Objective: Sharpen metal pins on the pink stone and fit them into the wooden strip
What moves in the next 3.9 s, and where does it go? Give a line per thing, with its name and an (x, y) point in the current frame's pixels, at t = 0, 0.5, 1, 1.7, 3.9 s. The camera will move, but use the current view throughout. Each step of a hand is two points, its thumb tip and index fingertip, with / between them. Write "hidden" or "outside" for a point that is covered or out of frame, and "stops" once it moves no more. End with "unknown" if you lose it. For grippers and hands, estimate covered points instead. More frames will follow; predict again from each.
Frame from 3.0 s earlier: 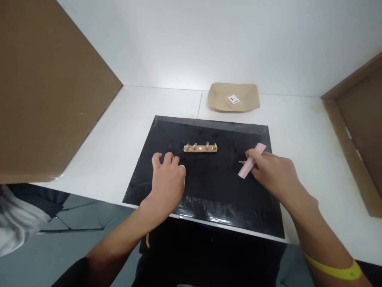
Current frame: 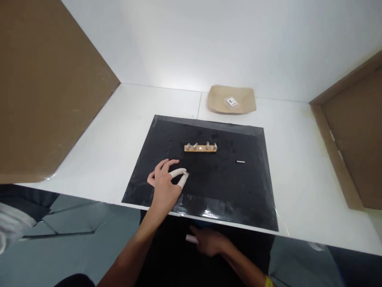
pink sharpening stone: (195, 240) (195, 248) (199, 237) (242, 185) (211, 259)
small metal pin: (187, 173) (185, 173) (186, 173) (200, 176) (213, 187)
left hand: (183, 174)/(186, 173) (184, 176)/(184, 173) (183, 173)/(185, 173) (198, 177)/(201, 177) (210, 188)/(214, 188)
right hand: (199, 248)/(191, 227) (200, 252)/(192, 237) (204, 246)/(195, 229) (238, 173)/(225, 188) (241, 219)/(235, 216)

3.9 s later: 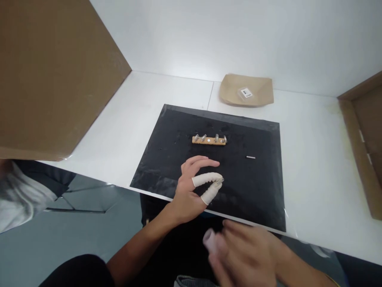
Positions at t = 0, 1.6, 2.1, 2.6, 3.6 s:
pink sharpening stone: (216, 248) hidden (312, 221) (298, 217) (270, 209)

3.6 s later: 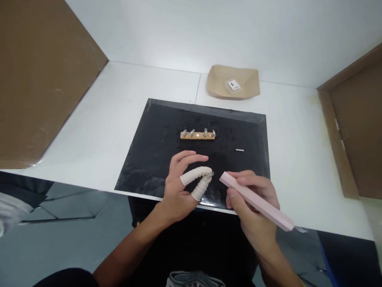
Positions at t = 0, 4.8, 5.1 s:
small metal pin: (212, 173) (216, 173) (202, 156)
left hand: (207, 174)/(212, 172) (210, 172)/(215, 171) (199, 156)/(201, 156)

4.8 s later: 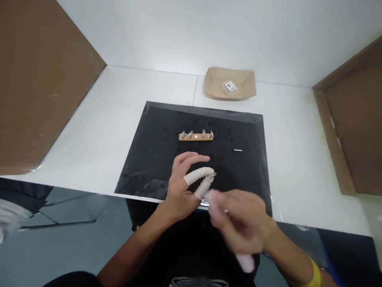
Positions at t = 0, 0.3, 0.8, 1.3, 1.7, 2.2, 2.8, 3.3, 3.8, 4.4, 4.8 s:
pink sharpening stone: hidden (252, 201) (243, 197) (241, 197) stops
small metal pin: (214, 174) (201, 158) (193, 141) (193, 143) (194, 142) (195, 143) (200, 144) (199, 147) (199, 142) (199, 133) (199, 133)
left hand: (209, 173)/(214, 171) (198, 157)/(200, 157) (190, 143)/(192, 139) (187, 150)/(189, 147) (191, 146)/(193, 141) (193, 143)/(193, 144) (197, 145)/(197, 146) (199, 148)/(196, 145) (199, 142)/(196, 145) (197, 134)/(196, 135) (196, 134)/(197, 134)

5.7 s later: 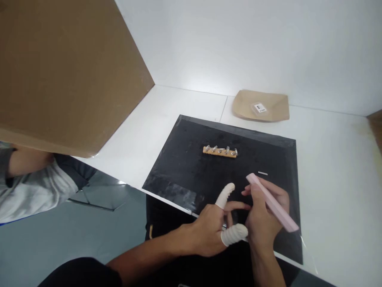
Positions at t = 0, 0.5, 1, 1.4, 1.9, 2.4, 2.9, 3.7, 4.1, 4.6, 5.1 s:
pink sharpening stone: (272, 203) (276, 199) (287, 200) (298, 210) (283, 207) (286, 210) (285, 210) (281, 209) (275, 208) (262, 206) (282, 228)
small metal pin: (208, 147) (208, 147) (208, 147) (208, 147) (208, 147) (209, 147) (209, 147) (205, 153) (215, 181) (216, 182) (226, 180)
left hand: (250, 233)/(244, 202) (258, 263)/(246, 210) unknown
right hand: (254, 183)/(260, 182) (258, 178)/(266, 179) (267, 176)/(275, 175) (277, 186)/(285, 186) (266, 188)/(272, 187) (266, 189)/(271, 187) (266, 187)/(270, 187) (262, 189)/(269, 188) (258, 190)/(263, 186) (244, 195)/(246, 189) (243, 209)/(243, 207)

